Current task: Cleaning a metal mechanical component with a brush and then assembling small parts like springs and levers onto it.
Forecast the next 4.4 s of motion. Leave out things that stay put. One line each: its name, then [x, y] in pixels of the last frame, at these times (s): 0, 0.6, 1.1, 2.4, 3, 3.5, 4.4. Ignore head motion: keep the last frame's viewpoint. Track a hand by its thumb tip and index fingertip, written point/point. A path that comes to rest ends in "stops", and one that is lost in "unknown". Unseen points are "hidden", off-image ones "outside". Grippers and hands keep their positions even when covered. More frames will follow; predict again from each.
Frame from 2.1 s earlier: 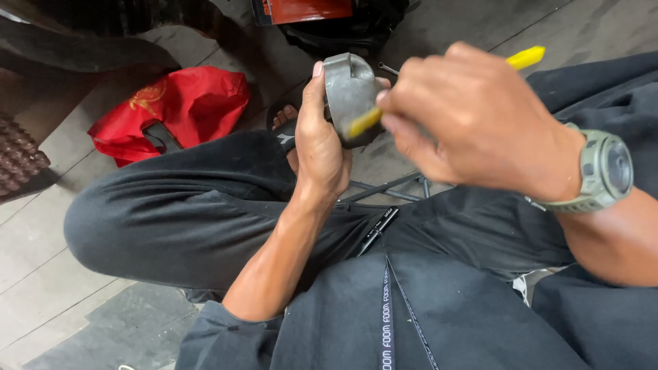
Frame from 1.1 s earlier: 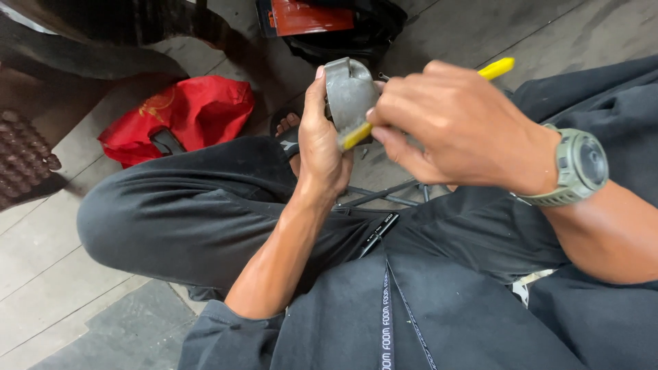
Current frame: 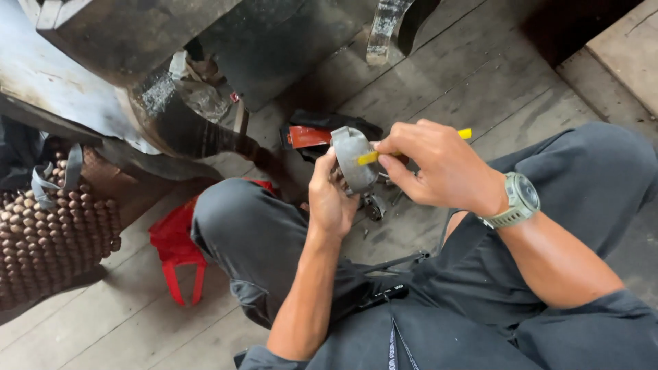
gray domed metal housing: [353, 159] [379, 172] [373, 175] [372, 191] [375, 189] [371, 185] [371, 183]
yellow-handled wire brush: [413, 146] [424, 161] [419, 168] [414, 185] [430, 179] [430, 175] [417, 180]
left hand: [333, 148]/[354, 150] [360, 164]/[378, 153] [354, 168]/[370, 165] [349, 181]/[368, 183] [360, 181]/[370, 175] [349, 176]/[363, 154] [348, 177]/[364, 155]
right hand: [383, 154]/[381, 160] [393, 168]/[390, 172] [392, 175]/[387, 174] [385, 195]/[388, 196] [403, 186]/[406, 188] [402, 178]/[403, 182] [390, 191]/[396, 189]

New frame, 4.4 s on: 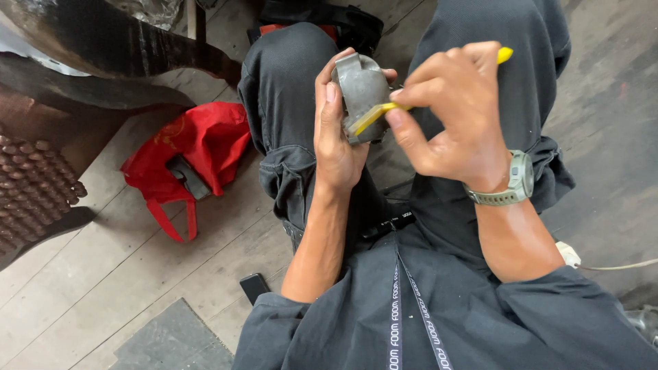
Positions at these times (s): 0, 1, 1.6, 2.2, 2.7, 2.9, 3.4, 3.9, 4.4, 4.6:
yellow-handled wire brush: [430, 86] [456, 73] [434, 88] [456, 74] [455, 75] [434, 90] [443, 84] [455, 77] [455, 78] [439, 87]
left hand: [330, 88]/[352, 54] [339, 89]/[360, 57] stops
right hand: [390, 106]/[398, 101] [417, 82]/[421, 85] [394, 104]/[398, 106] [414, 84]/[417, 92] [417, 85]/[423, 93] [397, 106]/[400, 108] [403, 102]/[408, 96] [420, 88]/[428, 81] [423, 84]/[435, 84] [403, 100]/[415, 98]

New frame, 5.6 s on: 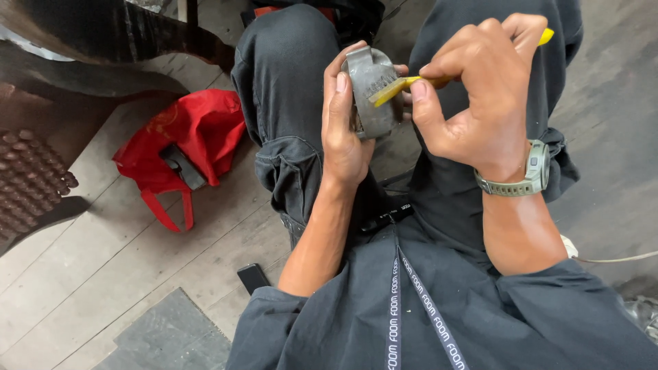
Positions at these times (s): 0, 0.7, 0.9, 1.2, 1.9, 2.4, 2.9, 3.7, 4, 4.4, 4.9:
gray domed metal housing: [371, 90] [370, 89] [371, 91] [372, 90] [346, 85] [337, 69] [348, 7] [251, 47] [261, 46] [268, 42] [274, 43]
yellow-handled wire brush: [460, 68] [440, 78] [456, 70] [460, 66] [369, 102] [364, 66] [412, 48] [316, 68] [322, 66] [329, 63] [331, 57]
left hand: [339, 78]/[363, 46] [335, 79]/[363, 48] [336, 79]/[363, 49] [335, 79]/[362, 48] [368, 108]/[338, 49] [380, 85]/[339, 38] [405, 10]/outside [300, 51]/[267, 19] [308, 51]/[272, 25] [315, 47]/[289, 16] [316, 45]/[288, 22]
right hand: [421, 77]/[430, 78] [399, 94]/[409, 94] [415, 81]/[425, 85] [415, 79]/[421, 79] [373, 109]/[369, 96] [401, 89]/[382, 76] [515, 15]/outside [403, 97]/[401, 100] [396, 102]/[394, 90] [393, 85]/[397, 82] [395, 81]/[400, 79]

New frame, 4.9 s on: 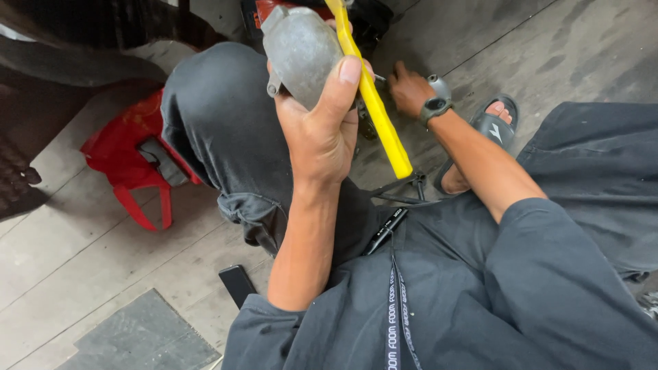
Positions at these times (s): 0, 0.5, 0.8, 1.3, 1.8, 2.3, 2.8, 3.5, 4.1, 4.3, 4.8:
gray domed metal housing: [303, 57] [362, 50] [422, 68] [519, 129] [510, 136] [468, 94] [357, 39] [385, 43] [396, 91] [384, 110] [380, 94]
yellow-handled wire brush: [364, 78] [423, 85] [475, 117] [561, 170] [549, 173] [514, 132] [414, 57] [469, 33] [455, 109] [471, 109] [456, 125]
small metal tools: hidden hidden outside [509, 197] [500, 202] hidden hidden hidden hidden hidden hidden
left hand: [353, 65]/[318, 34] [418, 66]/[370, 17] [481, 107]/[427, 35] [571, 183]/[523, 86] [563, 182]/[514, 92] [522, 134]/[466, 49] [419, 57]/outside [355, 32]/[376, 1] [357, 79]/[395, 53] [341, 94]/[389, 74] [336, 73]/[380, 57]
right hand: [392, 85]/[396, 83] [599, 29]/[599, 29] outside [510, 191]/[509, 202] [511, 185]/[524, 191] outside [424, 86]/[421, 42] [472, 47]/[469, 31] [446, 110]/[451, 106] [455, 108]/[461, 107] [435, 115]/[437, 119]

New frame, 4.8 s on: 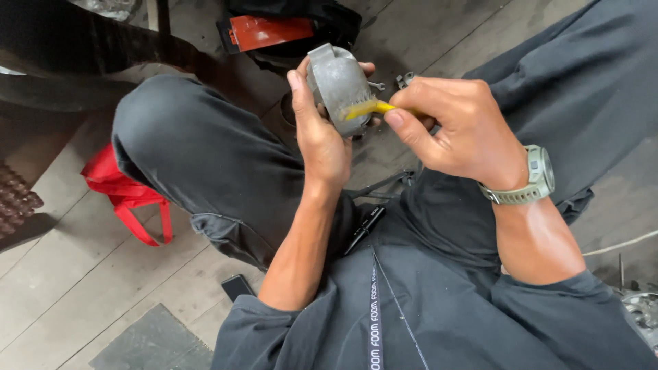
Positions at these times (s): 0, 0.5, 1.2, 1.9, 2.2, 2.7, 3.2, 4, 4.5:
gray domed metal housing: [340, 89] [341, 78] [343, 81] outside outside outside outside outside outside
yellow-handled wire brush: [416, 112] [424, 81] [432, 81] outside outside outside outside outside outside
left hand: [293, 73]/[339, 55] [297, 59]/[346, 47] [299, 60]/[350, 51] outside outside outside outside outside outside
right hand: [394, 105]/[399, 109] [402, 82]/[403, 80] [405, 84]/[404, 78] unknown

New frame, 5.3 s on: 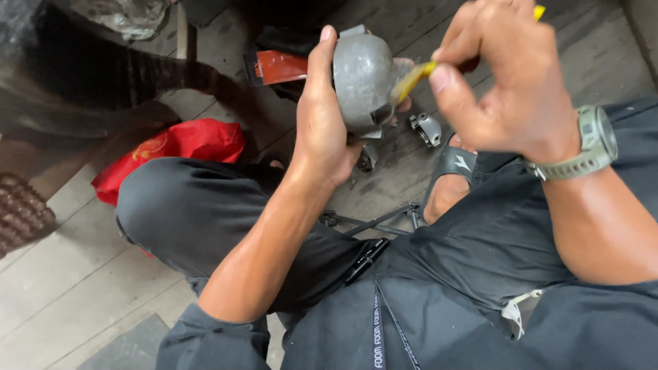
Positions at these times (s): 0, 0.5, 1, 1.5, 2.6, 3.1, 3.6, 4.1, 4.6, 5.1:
gray domed metal housing: [364, 81] [333, 140] [315, 153] [322, 143] [338, 142] stops
yellow-handled wire brush: [465, 53] [416, 116] [399, 116] [410, 97] [416, 104] [430, 90] [421, 102] [409, 122] [417, 108] [428, 91]
left hand: [326, 28]/[384, 51] [298, 98]/[343, 98] [278, 118]/[320, 116] [288, 106]/[332, 104] [310, 102]/[347, 104] stops
right hand: [438, 66]/[452, 63] [392, 135]/[402, 133] [378, 140]/[386, 139] [385, 122]/[396, 123] [384, 129]/[395, 130] [396, 118]/[405, 116] [392, 128]/[403, 127] [380, 145]/[395, 148] [383, 133]/[396, 135] [392, 119]/[404, 121]

